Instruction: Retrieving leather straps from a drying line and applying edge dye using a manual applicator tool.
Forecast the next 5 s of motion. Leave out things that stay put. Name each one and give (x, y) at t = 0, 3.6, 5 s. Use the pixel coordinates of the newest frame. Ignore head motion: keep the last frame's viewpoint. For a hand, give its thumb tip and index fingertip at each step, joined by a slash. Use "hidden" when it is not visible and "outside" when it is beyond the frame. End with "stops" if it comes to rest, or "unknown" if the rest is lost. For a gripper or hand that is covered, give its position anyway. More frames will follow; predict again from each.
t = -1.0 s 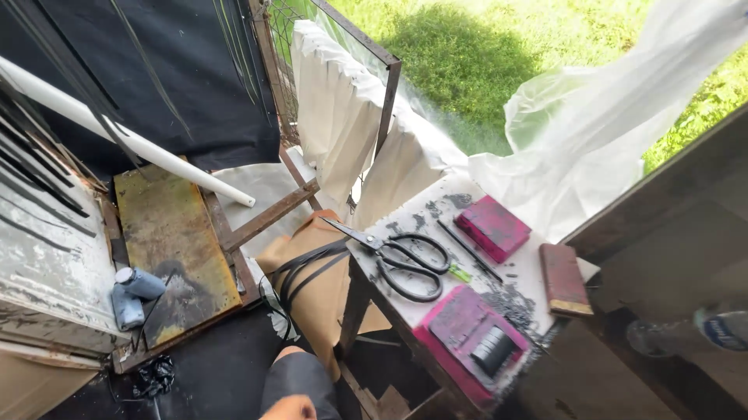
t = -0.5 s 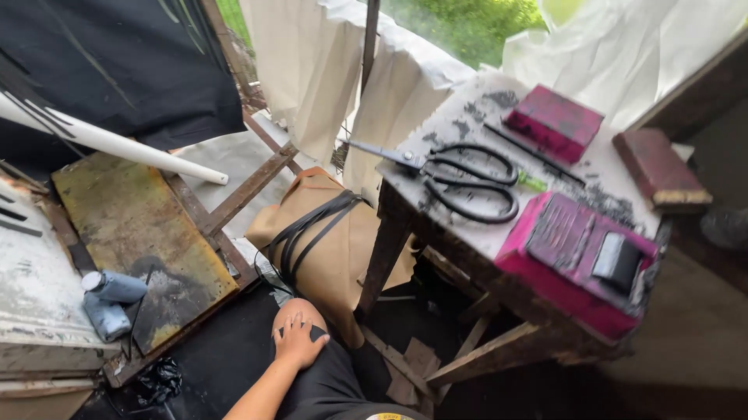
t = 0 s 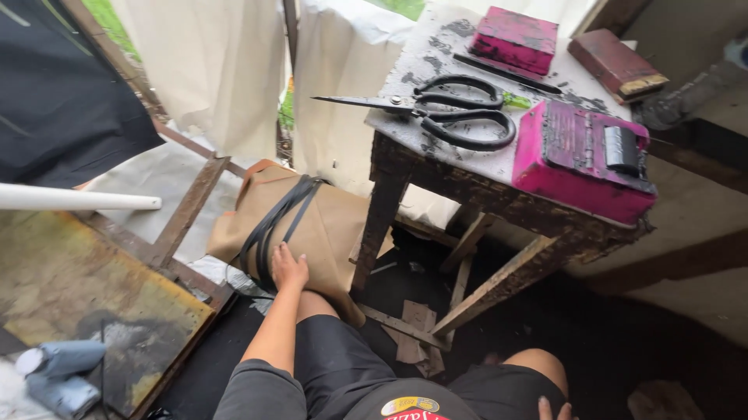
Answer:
black leather strap: hidden (347, 338) (467, 117)
left hand: (302, 254)/(282, 242) (440, 347)/(447, 326) (369, 51)/(375, 37)
right hand: (500, 406)/(508, 399) (508, 383)/(498, 373) (709, 314)/(682, 331)

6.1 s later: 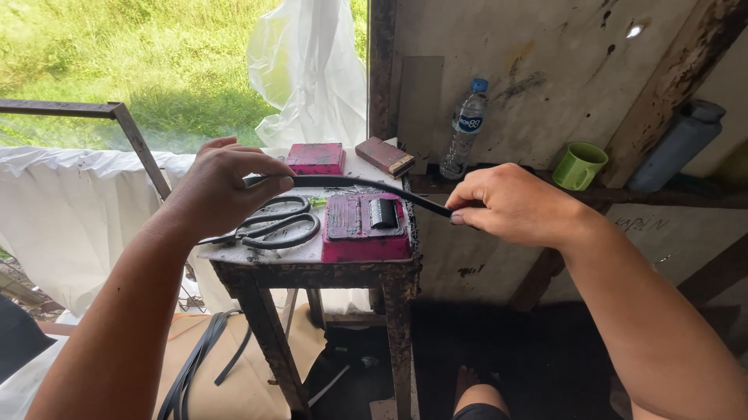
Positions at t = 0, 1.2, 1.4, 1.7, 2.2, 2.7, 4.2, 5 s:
black leather strap: (316, 181) (322, 152) (320, 153) (310, 151) (286, 146) (264, 148) (274, 209) (321, 207)
left hand: (291, 185)/(294, 176) (301, 166)/(302, 156) (295, 168)/(296, 158) (285, 167)/(286, 159) (256, 168)/(256, 160) (233, 169)/(236, 163) (231, 216)/(232, 211) (290, 208)/(291, 202)
right hand: (459, 212)/(455, 220) (387, 199)/(388, 185) (388, 200)/(391, 186) (389, 199)/(390, 188) (389, 199)/(380, 186) (381, 199)/(363, 187) (406, 208)/(392, 209) (462, 203)/(450, 202)

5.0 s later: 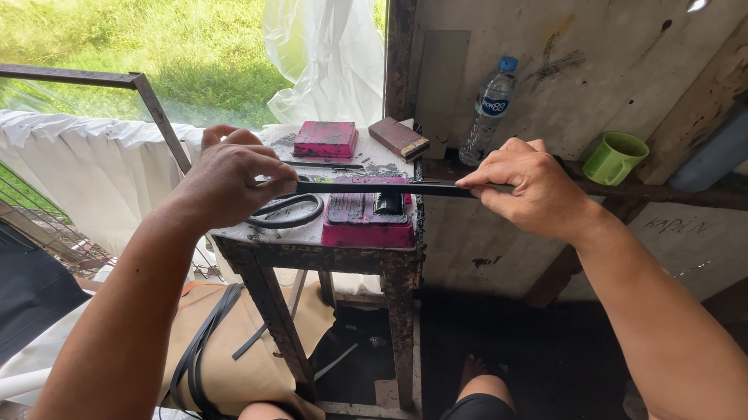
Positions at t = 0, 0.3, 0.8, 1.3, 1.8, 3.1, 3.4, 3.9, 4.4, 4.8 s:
black leather strap: (327, 187) (352, 186) (395, 186) (416, 183) (414, 187) (390, 188) (330, 185) (311, 191) (358, 190) (400, 188)
left hand: (296, 185)/(298, 180) (321, 187)/(320, 184) (372, 189)/(370, 189) (389, 183)/(388, 180) (371, 173)/(373, 176) (371, 187)/(371, 179) (297, 187)/(299, 178) (275, 190)/(279, 183) (323, 189)/(325, 184) (369, 191)/(371, 188)
right hand: (477, 190)/(464, 189) (502, 191)/(491, 188) (550, 195)/(536, 190) (573, 199)/(560, 193) (579, 222)/(550, 216) (432, 189)/(420, 188) (425, 185)/(412, 187) (410, 188)/(395, 188) (459, 191)/(447, 187) (506, 189)/(497, 184)

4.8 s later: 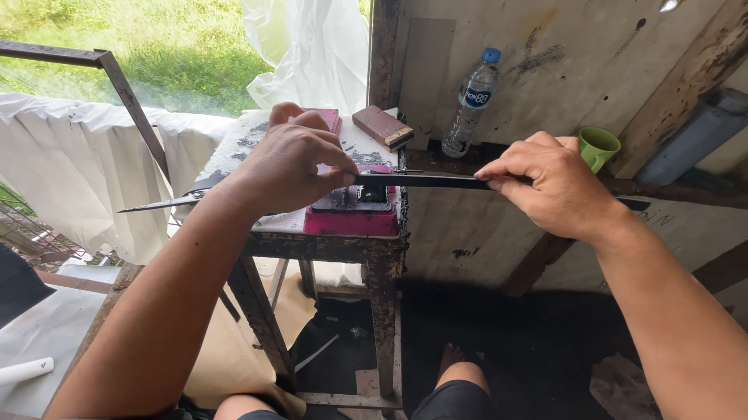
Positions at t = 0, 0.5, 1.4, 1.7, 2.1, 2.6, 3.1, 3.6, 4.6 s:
black leather strap: (386, 180) (404, 178) (402, 178) (345, 176) (320, 179) (358, 181) (422, 183) (448, 182) (400, 180)
left hand: (355, 182)/(356, 178) (376, 173)/(379, 172) (383, 177)/(385, 171) (297, 181)/(296, 172) (256, 178)/(257, 168) (288, 180)/(292, 173) (357, 183)/(359, 178) (380, 176)/(382, 175) (338, 182)/(338, 177)
right hand: (490, 181)/(481, 177) (510, 189)/(495, 189) (456, 185)/(437, 176) (439, 177)/(422, 170) (408, 178)/(390, 177) (439, 183)/(424, 181) (506, 184)/(494, 181) (532, 191)/(514, 182) (464, 182)/(447, 176)

